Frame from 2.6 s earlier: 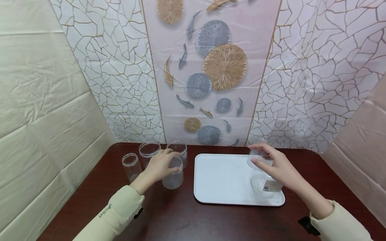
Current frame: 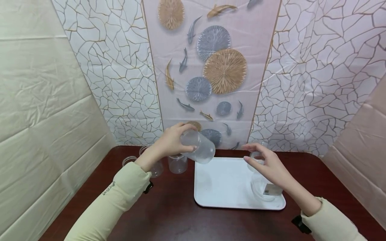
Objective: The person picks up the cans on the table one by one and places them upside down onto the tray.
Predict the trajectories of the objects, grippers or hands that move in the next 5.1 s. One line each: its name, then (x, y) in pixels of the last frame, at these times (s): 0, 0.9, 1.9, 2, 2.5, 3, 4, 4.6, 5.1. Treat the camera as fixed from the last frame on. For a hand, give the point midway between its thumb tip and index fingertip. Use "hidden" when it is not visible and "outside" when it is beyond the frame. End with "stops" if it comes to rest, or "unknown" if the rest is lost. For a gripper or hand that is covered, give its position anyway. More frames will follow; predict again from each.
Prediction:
clear plastic can: (198, 147) (214, 129) (227, 139) (227, 139) (233, 139) (239, 136) stops
left hand: (201, 139) (198, 121) (209, 133) (210, 133) (210, 137) (204, 157) (204, 183) (203, 185) (203, 186)
right hand: (245, 152) (251, 132) (246, 128) (247, 128) (251, 126) (257, 126) (258, 122) (255, 122) (253, 123)

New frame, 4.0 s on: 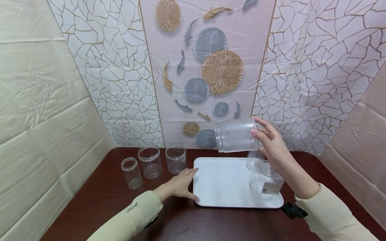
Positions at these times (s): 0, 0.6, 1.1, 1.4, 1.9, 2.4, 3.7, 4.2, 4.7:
clear plastic can: (237, 135) (238, 136) (238, 137) (236, 139) (233, 140) (232, 140) (230, 140) (231, 142) (229, 145)
right hand: (255, 122) (251, 121) (250, 123) (248, 124) (243, 126) (241, 126) (234, 128) (233, 129) (230, 134)

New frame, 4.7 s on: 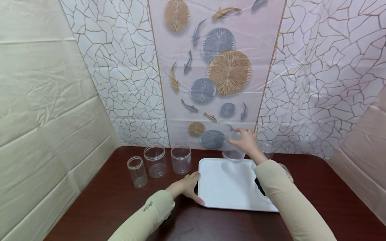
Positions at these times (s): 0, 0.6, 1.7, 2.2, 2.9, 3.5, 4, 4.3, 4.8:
clear plastic can: (235, 146) (236, 154) (237, 159) stops
right hand: (236, 136) (236, 141) (236, 148) (235, 149) (234, 150) (234, 150) (232, 148) (231, 144) (233, 140)

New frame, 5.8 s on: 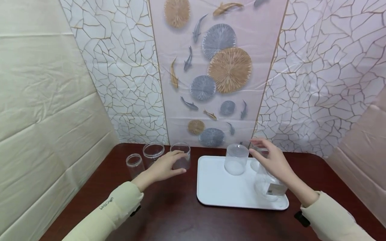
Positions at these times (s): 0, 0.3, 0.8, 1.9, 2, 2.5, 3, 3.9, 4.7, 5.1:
clear plastic can: (180, 157) (180, 157) (180, 157) (180, 157) (180, 157) (181, 158) (181, 158) (182, 149) (193, 149) (199, 145)
left hand: (191, 162) (189, 157) (187, 147) (190, 147) (190, 147) (191, 146) (191, 149) (190, 142) (195, 144) (199, 141)
right hand: (253, 145) (260, 148) (273, 150) (270, 153) (269, 154) (263, 153) (261, 155) (256, 154) (258, 150) (258, 148)

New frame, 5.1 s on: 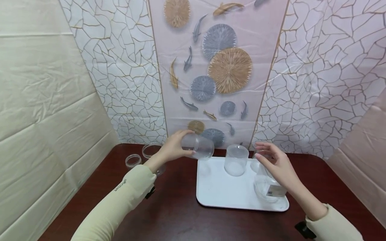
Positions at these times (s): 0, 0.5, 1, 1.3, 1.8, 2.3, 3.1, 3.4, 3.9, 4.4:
clear plastic can: (198, 146) (202, 141) (214, 136) (218, 136) (226, 138) (229, 141) (230, 144) (232, 146) (235, 149) (237, 147)
left hand: (199, 142) (198, 135) (203, 130) (206, 131) (212, 133) (215, 137) (218, 143) (218, 147) (215, 151) (213, 161)
right hand: (258, 149) (257, 147) (254, 140) (251, 136) (250, 132) (250, 131) (249, 134) (249, 136) (251, 136) (252, 136)

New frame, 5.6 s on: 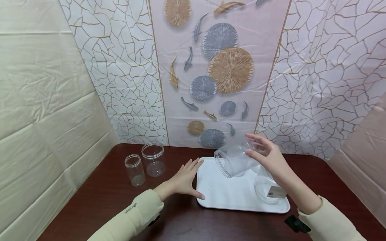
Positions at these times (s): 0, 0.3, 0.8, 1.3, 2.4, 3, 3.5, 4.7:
clear plastic can: (236, 158) (239, 159) (240, 160) (239, 165) (240, 178) (240, 180) stops
right hand: (249, 142) (245, 145) (242, 151) (241, 153) (239, 164) (238, 168) (238, 171) (236, 172)

